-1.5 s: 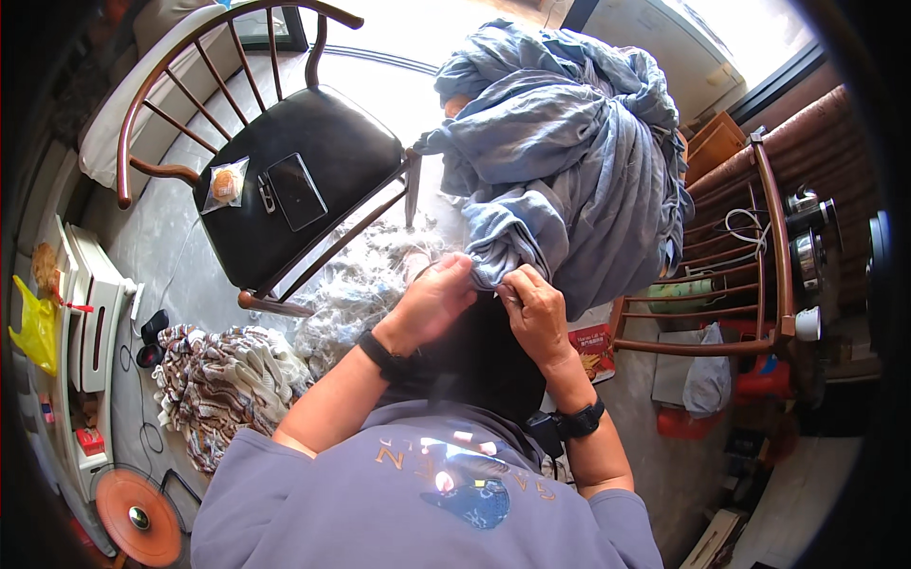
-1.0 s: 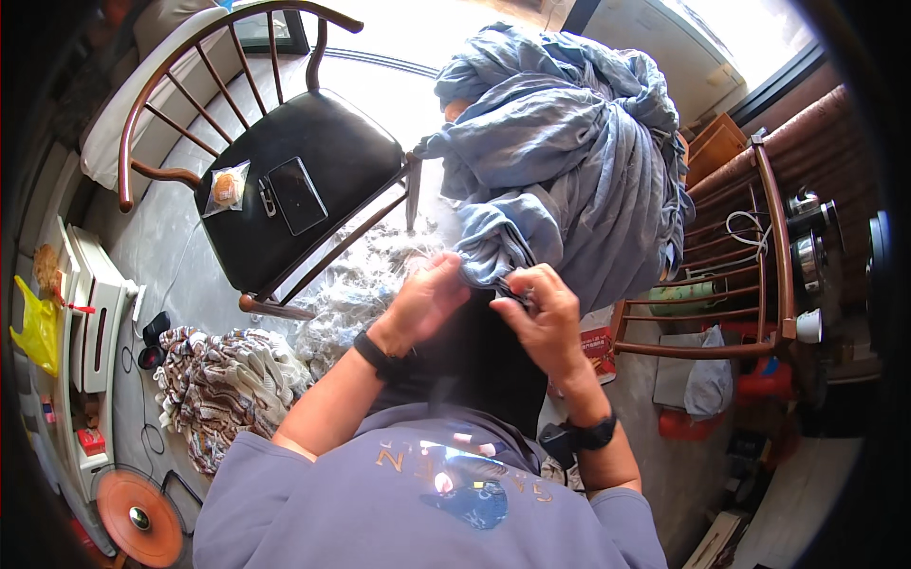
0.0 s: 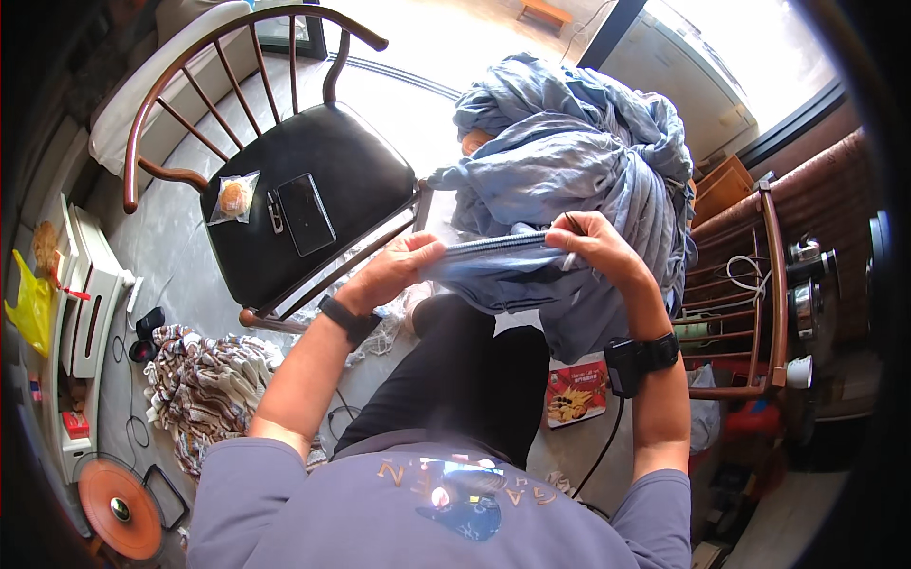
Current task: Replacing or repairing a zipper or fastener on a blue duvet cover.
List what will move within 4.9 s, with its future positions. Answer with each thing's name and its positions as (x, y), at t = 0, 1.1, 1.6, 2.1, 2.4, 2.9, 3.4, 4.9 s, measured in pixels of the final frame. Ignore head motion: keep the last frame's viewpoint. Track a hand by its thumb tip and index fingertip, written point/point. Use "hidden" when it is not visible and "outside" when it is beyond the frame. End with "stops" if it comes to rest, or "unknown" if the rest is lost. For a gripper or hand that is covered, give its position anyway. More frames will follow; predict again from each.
blue duvet cover: (512, 267) (516, 256) (519, 271) (529, 273) (521, 275) (497, 285) (517, 266) (498, 262)
small dark thread snips: (575, 225) (553, 236) (560, 232) (564, 234) (561, 236) (494, 245) (537, 208) hidden
left hand: (439, 242)/(449, 252) (466, 216)/(475, 223) (495, 236)/(497, 226) (517, 249)/(515, 251) (479, 238)/(480, 240) (420, 232)/(422, 232) (479, 292)/(476, 278) (403, 274)/(400, 274)
right hand: (547, 237)/(554, 244) (542, 235)/(548, 222) (539, 235)/(539, 244) (539, 237)/(537, 247) (533, 235)/(531, 245) (483, 246)/(488, 247) (511, 211)/(512, 220) (503, 242)/(509, 233)

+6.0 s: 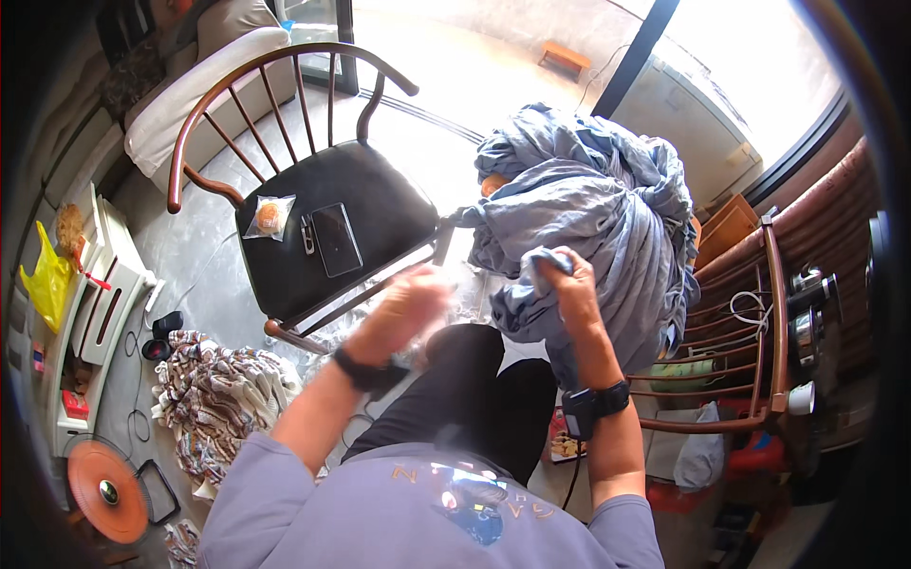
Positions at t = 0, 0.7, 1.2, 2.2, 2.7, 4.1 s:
blue duvet cover: (530, 292) (530, 299) (525, 301) stops
left hand: (422, 279)/(425, 280) (509, 293)/(509, 291) (436, 274)/(440, 270) (504, 300)/(502, 301) (451, 283)/(448, 276) (498, 296)/(498, 284)
right hand: (537, 265)/(537, 265) (517, 294)/(519, 284) (531, 274)/(536, 265) (526, 288)/(528, 285) (524, 287)/(528, 284) (517, 291)/(518, 288)

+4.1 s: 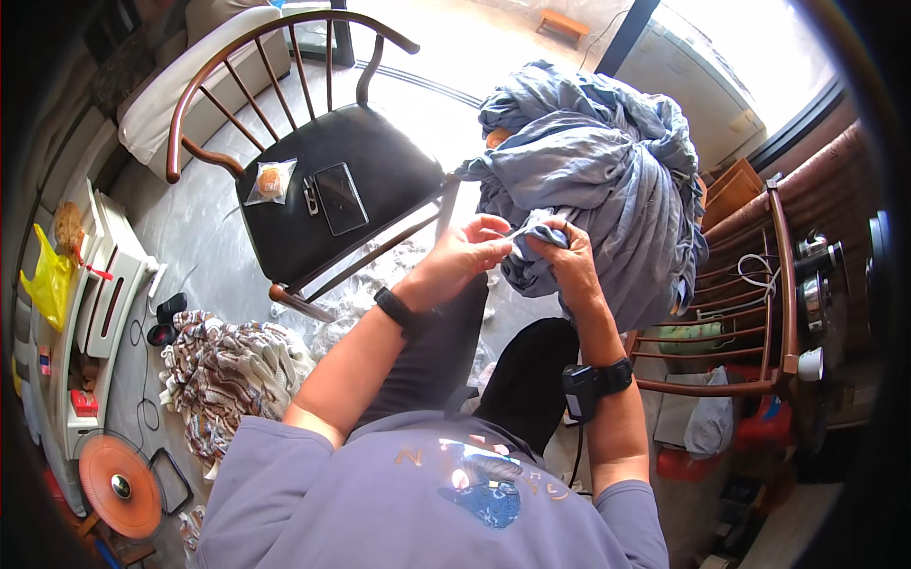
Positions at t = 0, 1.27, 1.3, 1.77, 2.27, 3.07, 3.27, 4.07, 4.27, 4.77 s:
blue duvet cover: (535, 253) (542, 268) (540, 265) (549, 259) (573, 253) (548, 264) (562, 261) (563, 252) (597, 259) (582, 256)
frayed white threads: hidden hidden hidden (331, 217) (328, 203) (426, 224) (458, 232) (346, 241) (256, 269) (361, 223)
left hand: (509, 243)/(509, 232) (511, 266)/(498, 272) (497, 265)/(484, 273) (278, 219)/(281, 217) (208, 225)/(216, 230) (506, 261)/(501, 269) (402, 235)/(403, 252) (217, 240)/(227, 255) (158, 324)/(161, 329) (546, 248)/(552, 225)
right hand: (528, 238)/(529, 236) (530, 244)/(532, 240) (535, 240)/(537, 236) (548, 227)/(552, 223) (592, 219)/(595, 217) (549, 233)/(555, 229) (585, 227)/(591, 225) (594, 208)/(589, 207) (643, 213)/(639, 210) (609, 216)/(607, 223)

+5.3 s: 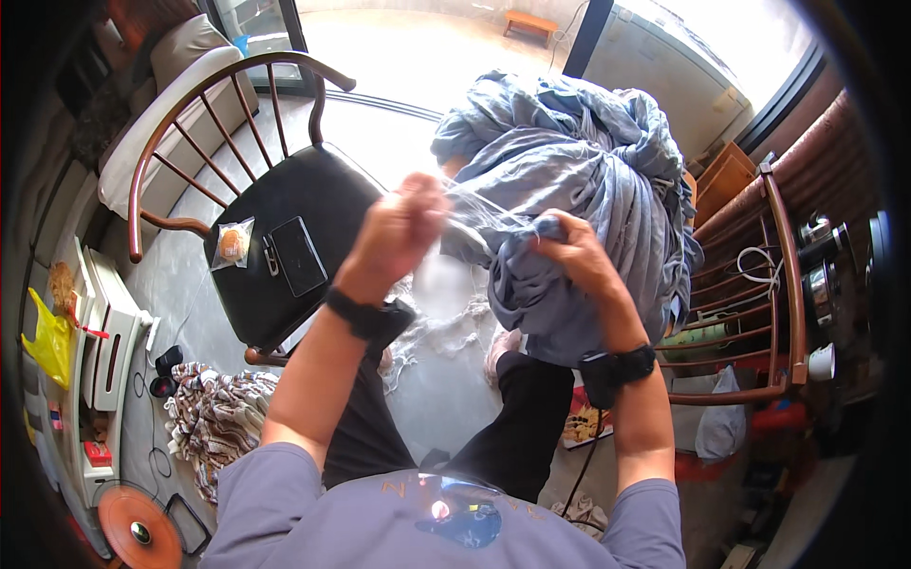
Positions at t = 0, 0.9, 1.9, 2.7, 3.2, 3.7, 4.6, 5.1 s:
blue duvet cover: (541, 277) (552, 297) (545, 293) (563, 306) (568, 300) (568, 297) (557, 275) (570, 294)
frayed white threads: (477, 211) (524, 234) (475, 211) (505, 211) stops
left hand: (426, 177)/(422, 191) (516, 258)/(515, 261) (426, 227)/(426, 215) (527, 270)/(544, 263) (543, 298)/(527, 259) (510, 245)/(514, 245) (485, 200)/(476, 195) (584, 295)/(596, 275)
right hand: (534, 247)/(532, 235) (560, 277)/(567, 268) (560, 275)/(567, 266) (592, 297)/(598, 288) (618, 260)/(607, 264) (632, 294)/(632, 279) (637, 292)/(638, 289) (600, 291)/(601, 288)

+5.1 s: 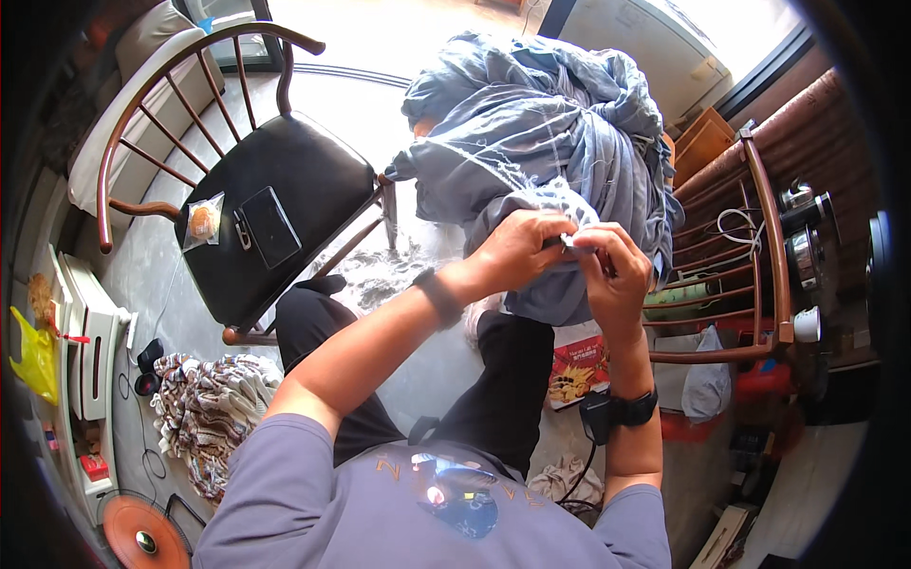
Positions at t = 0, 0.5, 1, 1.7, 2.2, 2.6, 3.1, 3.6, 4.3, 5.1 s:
blue duvet cover: (552, 249) (559, 246) (553, 248) (515, 241) (518, 256) (520, 261) (500, 260) (505, 263) (516, 265) (479, 252)
small dark thread snips: hidden hidden hidden hidden hidden hidden hidden (516, 242) (546, 223) hidden
frayed white threads: (510, 168) (510, 168) (510, 168) (476, 202) (213, 250) hidden hidden hidden hidden hidden
left hand: (566, 251)/(577, 231) (551, 262)/(557, 249) (546, 239)/(546, 222) (472, 261)/(471, 257) (122, 296)/(127, 295) (473, 236)/(460, 201) (398, 340)/(396, 351) (433, 276)/(426, 235) (471, 225)/(471, 220) (373, 274)/(392, 283)
right hand: (584, 245)/(585, 242) (587, 243)/(593, 235) (572, 243)/(581, 239) (546, 265)/(549, 258) (558, 290)/(561, 285) (548, 299)/(550, 293) (469, 274)/(469, 231) (494, 247)/(499, 243) (529, 226)/(519, 220) (454, 224)/(444, 196)

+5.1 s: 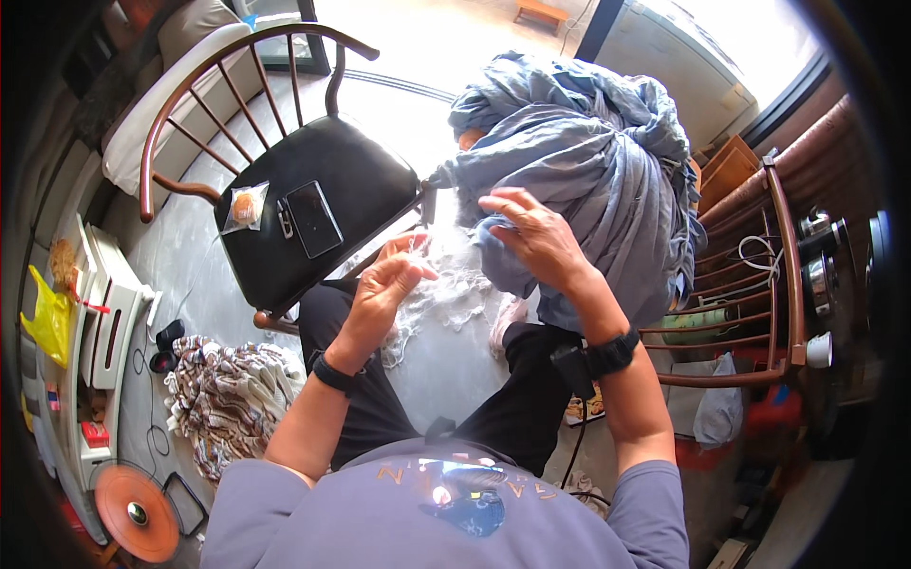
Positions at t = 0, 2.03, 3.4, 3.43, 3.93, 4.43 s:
blue duvet cover: (518, 256) (533, 267) (522, 269) (524, 269) (527, 273) (535, 272)
left hand: (420, 265)/(436, 276) (459, 249)/(459, 244) (487, 265)/(480, 266) (488, 271)/(481, 271) (496, 289)/(493, 298) (491, 304)/(503, 303)
right hand: (497, 228)/(490, 201) (533, 258)/(535, 252) (532, 264)/(531, 259) (534, 265)/(532, 260) (540, 259)/(535, 251) (542, 258)/(542, 252)

